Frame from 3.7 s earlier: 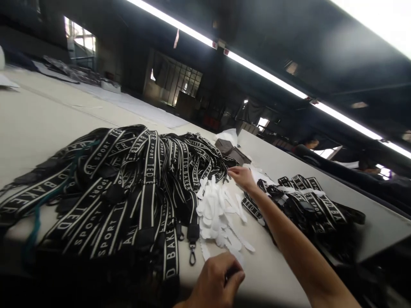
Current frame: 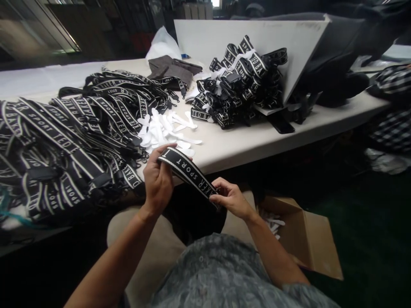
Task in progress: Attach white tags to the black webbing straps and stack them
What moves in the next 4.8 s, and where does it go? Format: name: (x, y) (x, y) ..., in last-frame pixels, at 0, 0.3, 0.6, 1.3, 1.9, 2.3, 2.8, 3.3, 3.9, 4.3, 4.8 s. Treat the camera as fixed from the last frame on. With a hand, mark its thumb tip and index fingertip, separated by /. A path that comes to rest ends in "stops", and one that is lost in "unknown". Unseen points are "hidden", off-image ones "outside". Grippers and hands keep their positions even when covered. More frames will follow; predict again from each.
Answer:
black lettered webbing strap: (189, 174) (186, 166) (185, 181) (169, 178) (174, 175) (179, 173) (209, 174) (182, 163) (194, 167) stops
left hand: (172, 151)/(175, 146) (176, 143)/(179, 142) (174, 154)/(174, 148) (143, 155)/(138, 151) (154, 142)/(152, 142) (154, 140)/(155, 140) (185, 186)/(197, 153) (180, 155)/(183, 158) (191, 162)/(203, 159) (200, 169)/(204, 166) (198, 178)/(203, 163)
right hand: (210, 199)/(212, 193) (202, 192)/(201, 190) (203, 200)/(201, 204) (205, 197)/(206, 202) (205, 202)/(201, 191) (210, 196)/(207, 197) (222, 183)/(219, 177) (183, 151)/(181, 148) (195, 152)/(197, 151) unknown

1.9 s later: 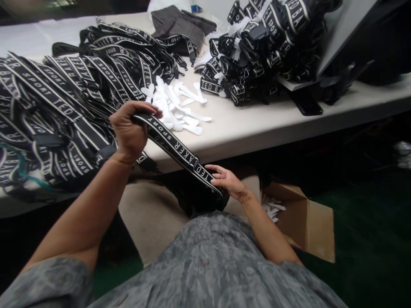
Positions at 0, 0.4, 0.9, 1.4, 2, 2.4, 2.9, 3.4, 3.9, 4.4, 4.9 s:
black lettered webbing strap: (180, 152) (186, 151) (220, 154) (189, 139) (203, 145) (202, 144) (205, 142) (143, 115) (145, 119) (172, 132) (186, 135)
white tag: hidden hidden hidden hidden hidden hidden hidden (192, 107) (185, 77) (203, 117) (188, 126)
left hand: (158, 112)/(155, 112) (158, 111)/(159, 110) (192, 164)/(208, 127) (188, 130)/(191, 134) (199, 140)/(213, 138) (209, 148)/(212, 145) (206, 158)/(212, 141) (145, 114)/(152, 113) (140, 111)/(154, 116) (170, 128)/(180, 124) (181, 138)/(186, 119)
right hand: (212, 183)/(207, 171) (217, 177)/(214, 178) (235, 165)/(231, 158) (191, 122)/(189, 121) (205, 127)/(206, 127) unknown

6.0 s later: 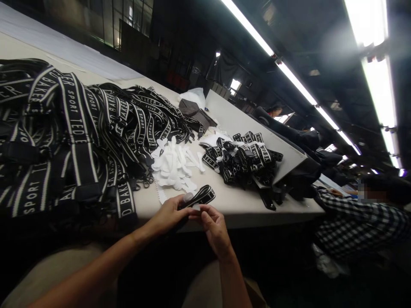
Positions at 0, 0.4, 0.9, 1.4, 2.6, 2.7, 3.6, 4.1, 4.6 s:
black lettered webbing strap: (191, 206) (191, 200) (179, 192) (171, 201) (174, 206) (173, 205) (171, 205) (179, 203) (228, 181)
white tag: (193, 204) (190, 205) (179, 189) (171, 183) (178, 187) (177, 188) (174, 192) (183, 193) (227, 173)
left hand: (195, 208)/(195, 205) (187, 205)/(188, 202) (179, 197)/(180, 197) (170, 184)/(174, 186) (175, 188)/(177, 191) (177, 185)/(174, 192) (171, 185)/(169, 190) (181, 187)/(178, 191) (180, 188)/(174, 188)
right hand: (202, 213)/(197, 208) (191, 207)/(187, 207) (182, 193)/(179, 190) (175, 184)/(172, 184) (179, 188)/(180, 186) (179, 188)/(180, 187) (179, 188)/(179, 198) (188, 190)/(188, 193) (232, 174)/(226, 178)

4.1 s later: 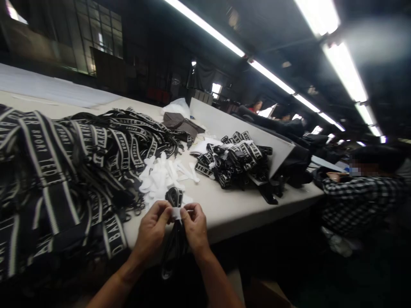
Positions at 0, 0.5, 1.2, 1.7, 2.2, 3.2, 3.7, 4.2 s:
black lettered webbing strap: (174, 224) (221, 189) (220, 158) (210, 161) (217, 159) hidden hidden hidden
white tag: (176, 213) (219, 181) (213, 150) (204, 156) (210, 152) hidden hidden hidden
black lettered webbing strap: hidden hidden hidden hidden hidden hidden (162, 125) outside
left hand: (172, 207)/(170, 213) (172, 208)/(167, 208) (175, 206)/(173, 212) (165, 211)/(166, 218) (164, 213)/(164, 220) (169, 213)/(169, 221) unknown
right hand: (181, 208)/(183, 211) (223, 181)/(219, 186) (215, 147)/(215, 147) (206, 154)/(207, 154) (210, 149)/(214, 149) (172, 154)/(172, 151) (177, 119)/(175, 116) unknown

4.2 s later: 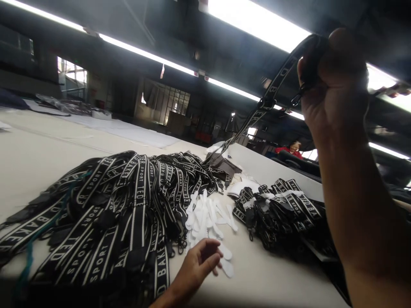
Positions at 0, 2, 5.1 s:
black lettered webbing strap: (266, 101) outside outside
left hand: (221, 253)/(223, 246) (207, 230)/(217, 229) unknown
right hand: (334, 45)/(351, 30) outside outside

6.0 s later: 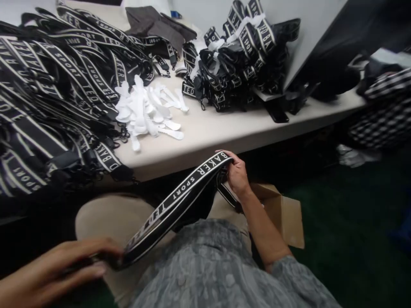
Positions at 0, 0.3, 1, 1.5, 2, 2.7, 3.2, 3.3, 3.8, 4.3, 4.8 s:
black lettered webbing strap: (180, 198) (200, 179) (183, 179) (183, 143) (172, 142) (186, 135) (193, 141) (192, 146) (178, 170) (188, 170) (189, 168)
right hand: (220, 158)/(217, 154) (194, 169)/(187, 158) (190, 146)/(190, 136) (163, 121)/(157, 106) (147, 81)/(149, 72) (183, 66)/(180, 67) (217, 92)/(200, 102) (209, 117)/(195, 118) (196, 187)/(180, 187) (186, 171)/(186, 161) (189, 162)/(185, 176)

